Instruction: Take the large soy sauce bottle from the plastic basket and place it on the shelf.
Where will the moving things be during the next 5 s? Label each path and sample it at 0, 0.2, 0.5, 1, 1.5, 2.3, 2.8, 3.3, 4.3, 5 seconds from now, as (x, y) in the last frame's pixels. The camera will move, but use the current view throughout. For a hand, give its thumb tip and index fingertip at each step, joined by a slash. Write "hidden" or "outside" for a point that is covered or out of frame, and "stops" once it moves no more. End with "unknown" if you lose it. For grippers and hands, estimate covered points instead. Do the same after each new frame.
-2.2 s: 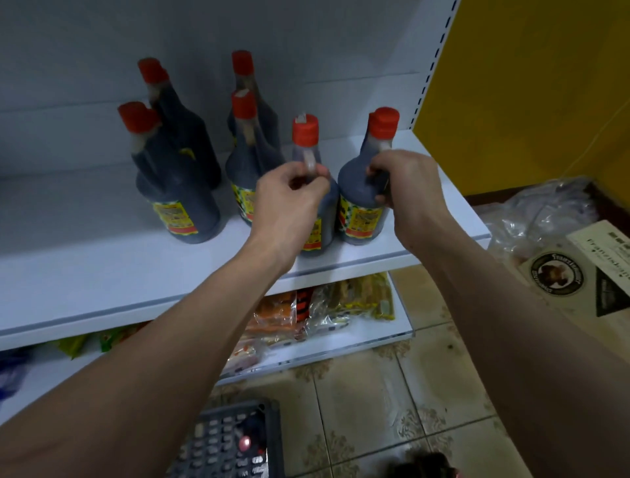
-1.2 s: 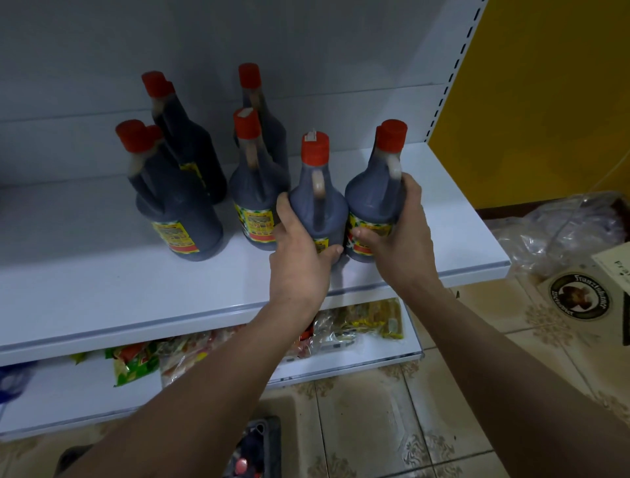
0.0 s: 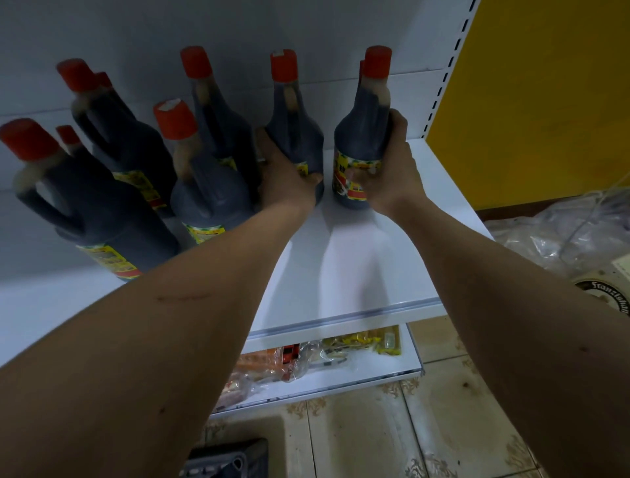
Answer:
left hand: (319, 170)/(255, 129) (317, 167)/(254, 125) (315, 162)/(254, 123) (315, 182)/(274, 169) (267, 332)/(261, 285) outside outside outside outside outside
right hand: (348, 171)/(385, 114) (349, 166)/(384, 109) (348, 161)/(383, 105) (367, 181)/(397, 157) (297, 320)/(291, 300) outside outside outside outside outside

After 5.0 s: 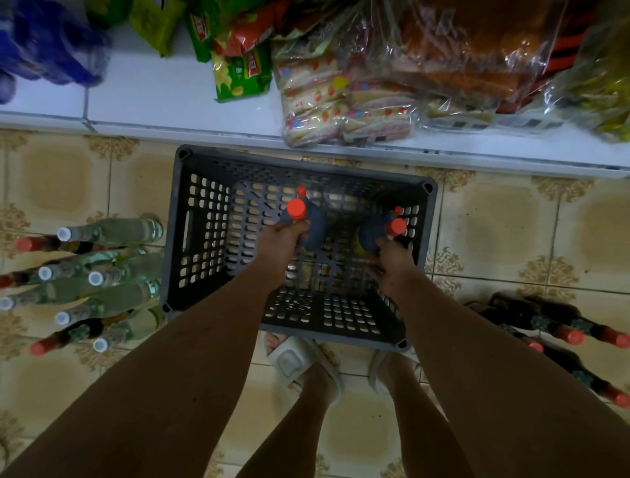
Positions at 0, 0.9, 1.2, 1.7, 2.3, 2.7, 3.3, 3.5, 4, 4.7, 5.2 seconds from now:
large soy sauce bottle with red cap: (303, 227) (390, 194) (525, 95) hidden hidden hidden hidden hidden hidden hidden hidden
large soy sauce bottle with red cap: (378, 235) (489, 234) outside hidden hidden hidden hidden hidden hidden hidden hidden
left hand: (307, 223)/(308, 233) (384, 177)/(393, 206) (529, 49)/(546, 115) unknown
right hand: (375, 239)/(372, 239) (482, 243)/(472, 260) outside unknown

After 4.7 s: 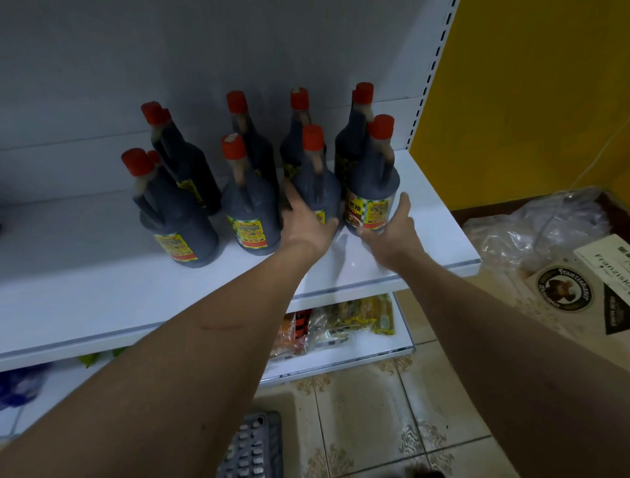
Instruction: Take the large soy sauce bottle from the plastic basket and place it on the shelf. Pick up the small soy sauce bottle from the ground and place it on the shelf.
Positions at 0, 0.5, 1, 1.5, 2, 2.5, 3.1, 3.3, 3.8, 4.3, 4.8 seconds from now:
large soy sauce bottle with red cap: (317, 187) (314, 200) stops
left hand: (333, 218)/(283, 181) (272, 346)/(252, 315) unknown
right hand: (357, 230)/(401, 195) (302, 350)/(329, 313) unknown

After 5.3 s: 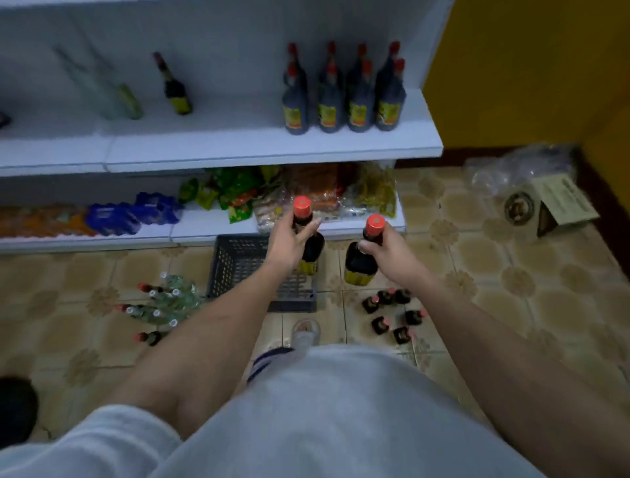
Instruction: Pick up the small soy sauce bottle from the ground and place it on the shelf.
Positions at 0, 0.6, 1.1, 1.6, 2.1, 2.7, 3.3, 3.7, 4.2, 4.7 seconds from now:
small soy sauce bottle with red cap: (308, 241) (151, 222) (70, 208) (149, 148) (163, 129) (162, 123) (196, 118) stops
small soy sauce bottle with red cap: (363, 256) (226, 219) (164, 202) (220, 146) (229, 122) (216, 119) (228, 112) (228, 109) (231, 110) (234, 110)
left hand: (315, 218)/(306, 211) (123, 182)/(120, 183) (39, 164)/(45, 169) (135, 97)/(135, 109) (149, 81)/(149, 94) (153, 86)/(151, 93) (195, 98)/(189, 100) (196, 97)/(190, 98) (204, 112)/(192, 107) (209, 125)/(191, 110)
right hand: (359, 238)/(363, 230) (185, 193)/(190, 176) (119, 169)/(128, 154) (194, 108)/(200, 97) (206, 86)/(210, 79) (195, 85)/(197, 78) (217, 96)/(219, 89) (217, 92)/(221, 86) (222, 101)/(224, 89) (231, 117)/(231, 103)

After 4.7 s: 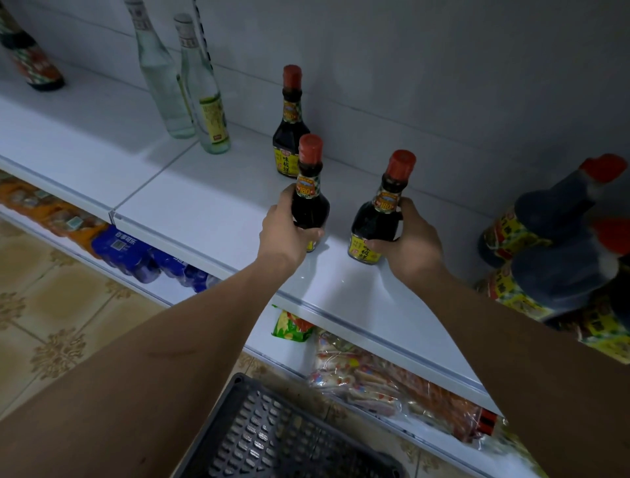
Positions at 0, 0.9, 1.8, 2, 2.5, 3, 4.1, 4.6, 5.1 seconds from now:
small soy sauce bottle with red cap: (309, 203) (339, 164) (342, 148) stops
small soy sauce bottle with red cap: (379, 217) (394, 179) (398, 172) stops
left hand: (319, 232)/(298, 188) (350, 190)/(333, 152) (359, 181)/(323, 140) (360, 187)/(318, 148) (338, 297)/(329, 260) outside/(412, 453) outside outside outside
right hand: (371, 238)/(385, 208) (383, 200)/(402, 168) (388, 193)/(407, 161) (382, 195)/(422, 160) (377, 305)/(398, 280) outside outside outside outside

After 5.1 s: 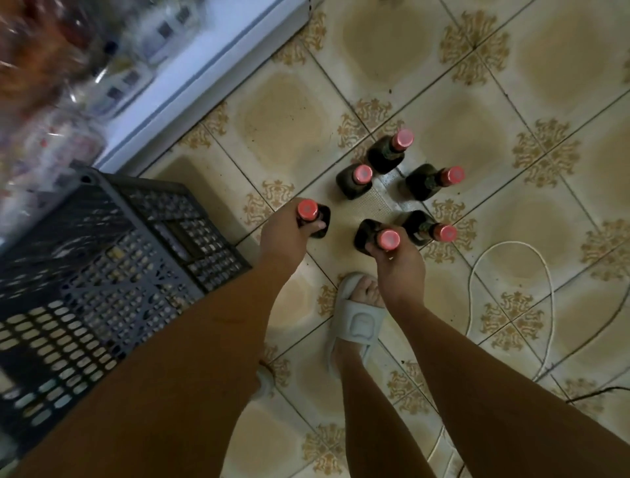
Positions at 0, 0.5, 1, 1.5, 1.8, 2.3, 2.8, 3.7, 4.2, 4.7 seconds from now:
small soy sauce bottle with red cap: (314, 218) (170, 174) outside hidden hidden hidden hidden hidden hidden hidden
small soy sauce bottle with red cap: (374, 238) (292, 194) outside hidden hidden hidden hidden hidden hidden hidden
left hand: (320, 222)/(311, 207) (187, 160)/(177, 147) unknown
right hand: (371, 243)/(379, 229) (284, 193)/(307, 170) unknown

